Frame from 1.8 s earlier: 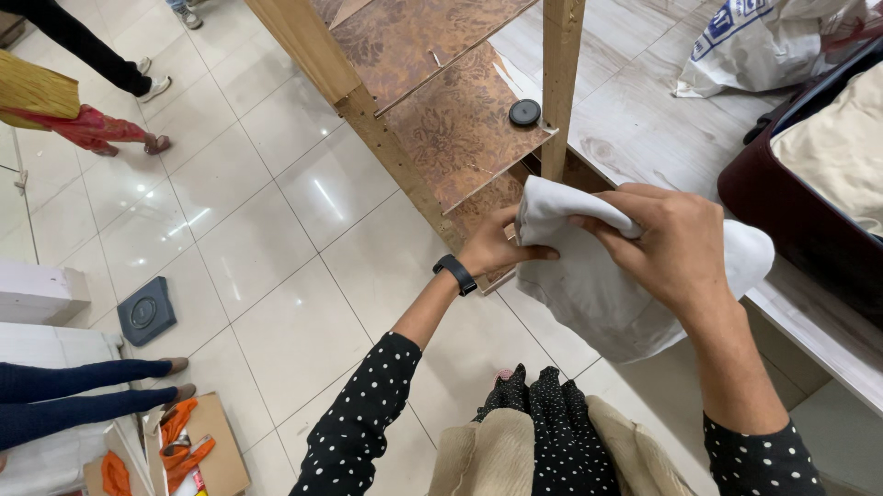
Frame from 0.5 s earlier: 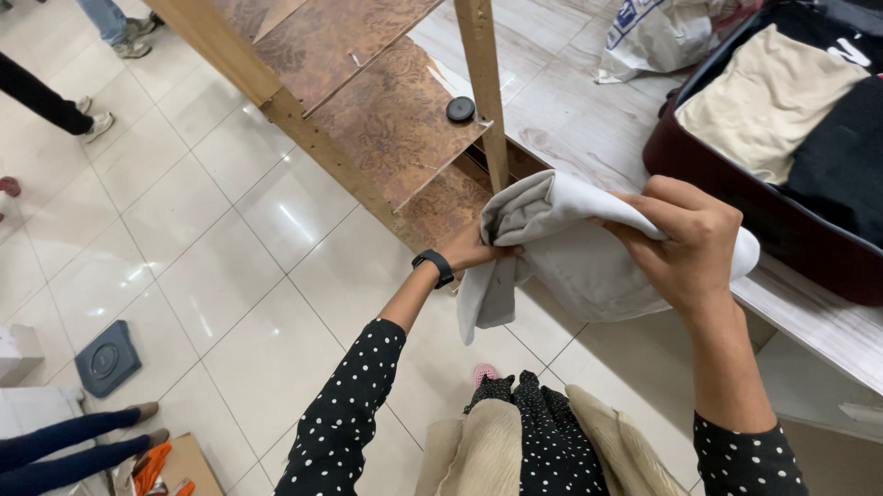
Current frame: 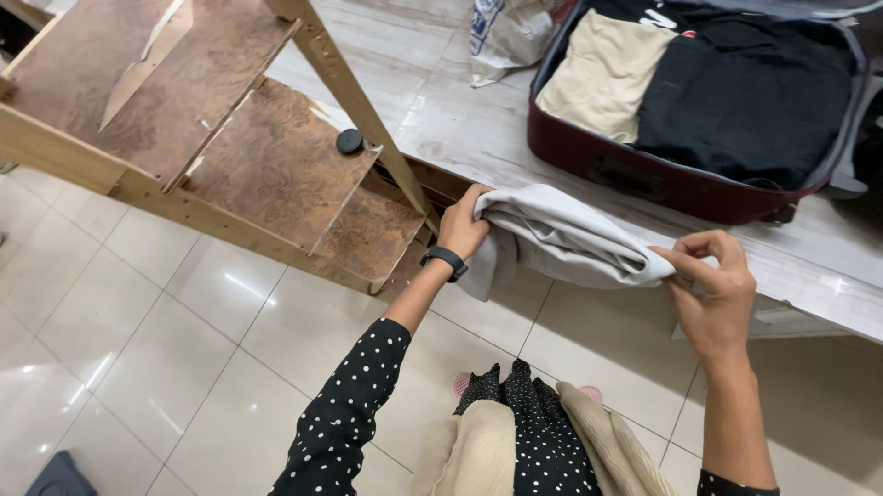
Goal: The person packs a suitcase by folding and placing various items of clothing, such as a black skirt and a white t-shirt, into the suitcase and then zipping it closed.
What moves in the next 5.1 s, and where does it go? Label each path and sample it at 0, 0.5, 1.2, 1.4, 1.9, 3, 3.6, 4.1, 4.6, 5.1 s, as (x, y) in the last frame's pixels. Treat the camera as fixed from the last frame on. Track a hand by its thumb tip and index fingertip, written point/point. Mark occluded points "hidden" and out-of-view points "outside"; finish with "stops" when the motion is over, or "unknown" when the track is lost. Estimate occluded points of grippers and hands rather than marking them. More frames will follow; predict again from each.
white t-shirt: (566, 237) outside outside outside (850, 104) outside outside outside outside outside
left hand: (480, 222)/(491, 191) (720, 281)/(808, 243) outside outside (709, 171)/(762, 136) (664, 91)/(648, 87) (703, 52)/outside (745, 108)/(752, 62) stops
right hand: (660, 273)/(656, 247) (877, 452)/outside outside/(868, 466) (864, 444)/(842, 393) (831, 348)/(788, 315) (778, 133)/(816, 95) (814, 114)/(833, 80) (763, 75)/(790, 53) (765, 78)/(787, 66) (759, 88)/(799, 67)

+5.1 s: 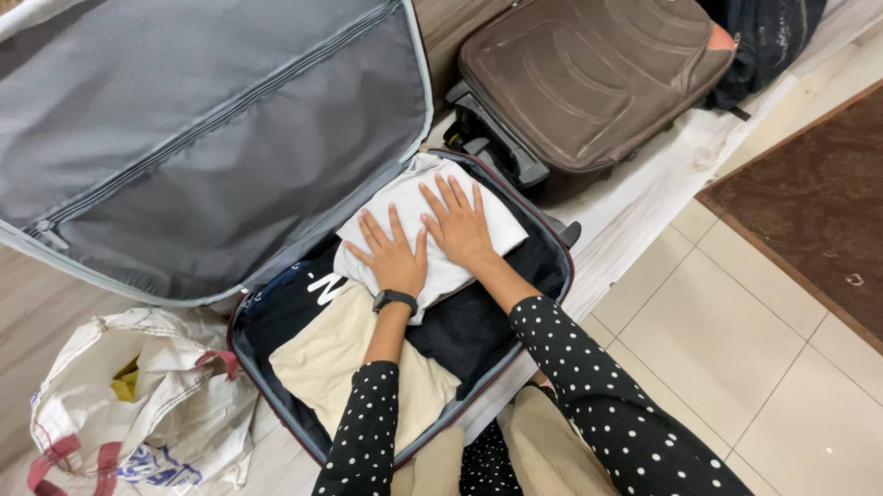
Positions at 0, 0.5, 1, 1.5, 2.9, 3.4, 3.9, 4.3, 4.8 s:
white t-shirt: (430, 231) (455, 265) (455, 265) (455, 265) (455, 265) (455, 265) hidden hidden hidden
maroon suitcase: (393, 296) (393, 296) (393, 296) (394, 291) (391, 286) (378, 283) (394, 291) (391, 285) (384, 285)
left hand: (424, 230)/(390, 205) (404, 229)/(369, 182) (226, 60)/(166, 13) (230, 91)/(224, 67) (299, 139)/(295, 139) (423, 242)/(438, 219) (496, 325)/(513, 294) (486, 358)/(507, 312) (494, 357)/(510, 327)
right hand: (423, 219)/(421, 185) (464, 281)/(457, 247) (467, 282)/(460, 250) (468, 284)/(460, 250) (468, 284)/(461, 252) (471, 294)/(466, 258) (499, 282)/(491, 267) (596, 253)/(553, 241) (550, 270)/(550, 257)

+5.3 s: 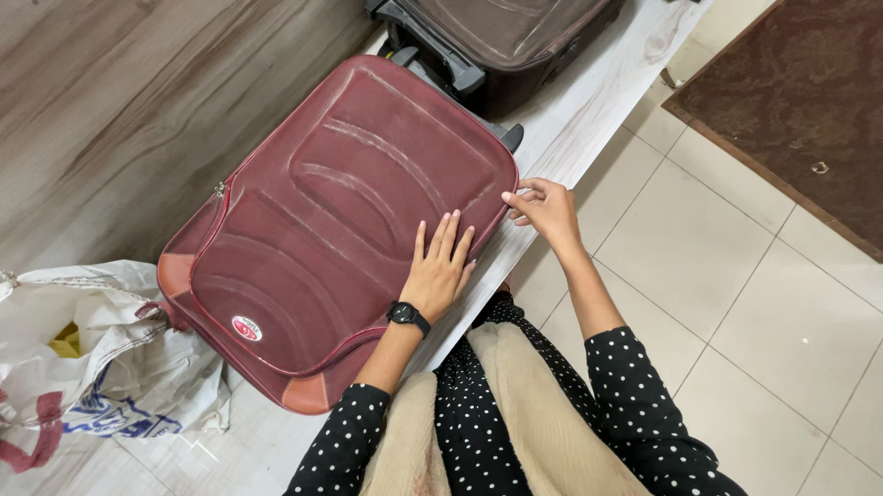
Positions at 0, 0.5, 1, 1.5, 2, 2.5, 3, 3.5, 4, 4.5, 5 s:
maroon suitcase: (338, 231) (336, 224) (354, 229) (361, 225) (357, 225) (362, 214) (372, 210) (364, 226) (352, 237) (353, 232) (376, 209)
left hand: (474, 264)/(470, 225) (482, 258)/(470, 220) (444, 182)/(396, 96) (445, 197)/(396, 107) (442, 197)/(395, 112) (444, 193)/(395, 108) (446, 191)/(399, 107) (458, 183)/(439, 123) (521, 224)/(500, 149) (513, 212)/(499, 166) (514, 197)/(511, 157)
right hand: (505, 197)/(512, 188) (515, 193)/(525, 184) (494, 138)/(496, 123) (381, 72)/(343, 76) (368, 79)/(361, 74) (405, 67)/(402, 62) (462, 89)/(460, 83) (513, 133)/(512, 126) (519, 151)/(517, 145) (534, 158)/(535, 153) (544, 143)/(543, 139)

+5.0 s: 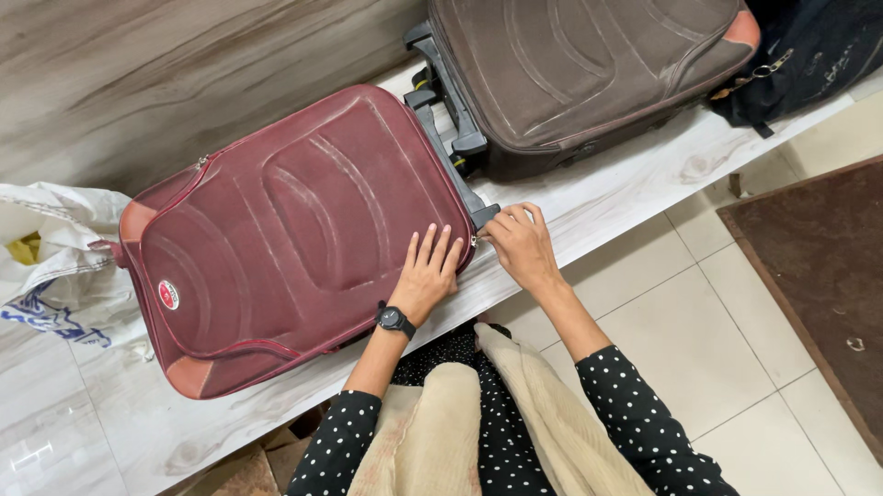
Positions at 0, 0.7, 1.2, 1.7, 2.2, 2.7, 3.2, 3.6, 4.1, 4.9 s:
maroon suitcase: (298, 241) (295, 242) (285, 260) (275, 257) (280, 257) (278, 261) (276, 262) (268, 262) (240, 274) (227, 283)
left hand: (450, 272)/(458, 235) (448, 268)/(453, 239) (414, 297)/(436, 260) (421, 285)/(434, 255) (423, 286)/(436, 257) (394, 305)/(406, 270) (377, 328)/(377, 290) (322, 351)/(321, 319) (269, 379)/(249, 349) (138, 353)/(112, 337)
right hand: (485, 239)/(484, 235) (481, 258)/(482, 251) (477, 270)/(480, 268) (462, 294)/(467, 290) (458, 295)/(463, 292) (446, 310)/(450, 304) (394, 340)/(395, 333) (355, 360)/(356, 351) (276, 403)/(274, 391) (166, 400)/(179, 387)

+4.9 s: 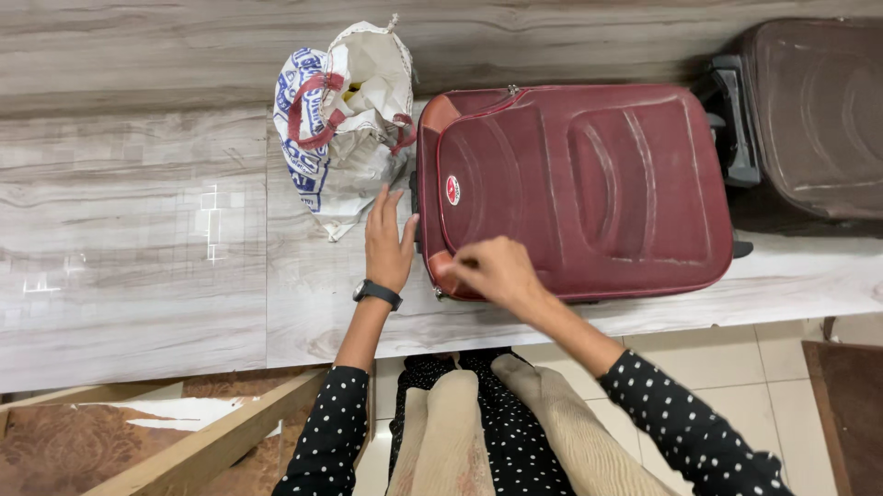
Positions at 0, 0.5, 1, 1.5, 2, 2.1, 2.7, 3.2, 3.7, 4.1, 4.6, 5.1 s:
maroon suitcase: (573, 190) (576, 171) (574, 176) (565, 166) (570, 170) (568, 173) (566, 173) (571, 168) (573, 174) (572, 177) (578, 185) (587, 193)
left hand: (415, 216)/(398, 191) (432, 178)/(422, 175) (428, 177)/(421, 173) (427, 182)/(420, 178) (427, 181)/(420, 175) (426, 182)/(419, 177) (426, 181)/(417, 173) (431, 183)/(420, 178) (429, 211)/(418, 204) (430, 236)/(423, 239) (429, 242)/(425, 251) (425, 261)/(425, 262)
right hand: (448, 267)/(451, 262) (513, 76)/(537, 86) (505, 83)/(508, 84) (505, 66)/(518, 78) (449, 81)/(462, 86) (444, 89)/(462, 93) (421, 96)/(426, 88) (403, 148)/(403, 140) (400, 190)/(402, 182) (431, 210)/(426, 190) (444, 290)/(433, 299) (442, 284)/(435, 294)

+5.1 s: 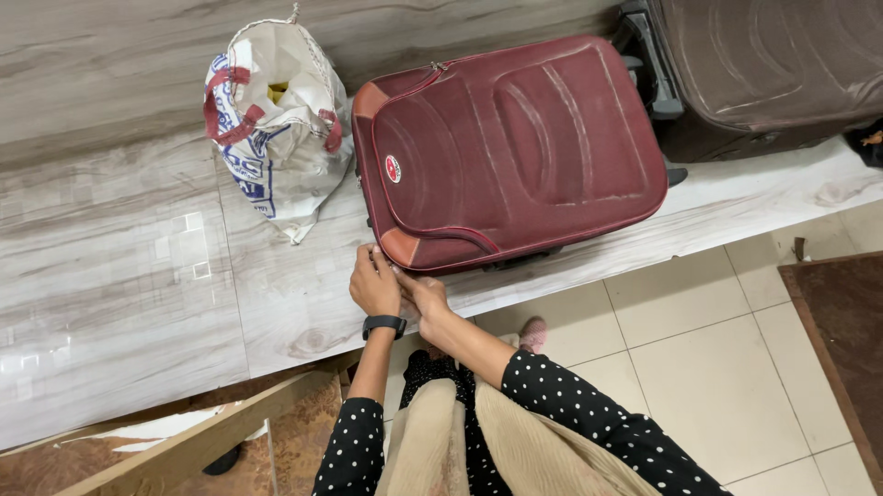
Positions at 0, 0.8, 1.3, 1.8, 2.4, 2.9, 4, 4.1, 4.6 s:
maroon suitcase: (510, 154) (521, 157) (517, 158) (574, 149) (544, 105) (539, 99) (525, 111) stops
black garment: hidden hidden hidden (576, 230) (576, 230) (545, 181) (381, 254) (419, 236) (491, 199)
left hand: (376, 248)/(378, 249) (391, 266)/(391, 257) (462, 257)/(480, 262) (489, 184)/(503, 191) (490, 192)/(475, 190) (516, 162)/(502, 161) (278, 309)/(291, 292) (333, 270)/(338, 262) (543, 166)/(545, 160)
right hand: (398, 269)/(395, 280) (436, 285)/(444, 288) (665, 236)/(677, 243) (597, 232)/(583, 216) (588, 137)/(565, 124) (581, 167)/(556, 155) (562, 189)/(550, 178) (566, 177)/(555, 168) (589, 186)/(554, 171)

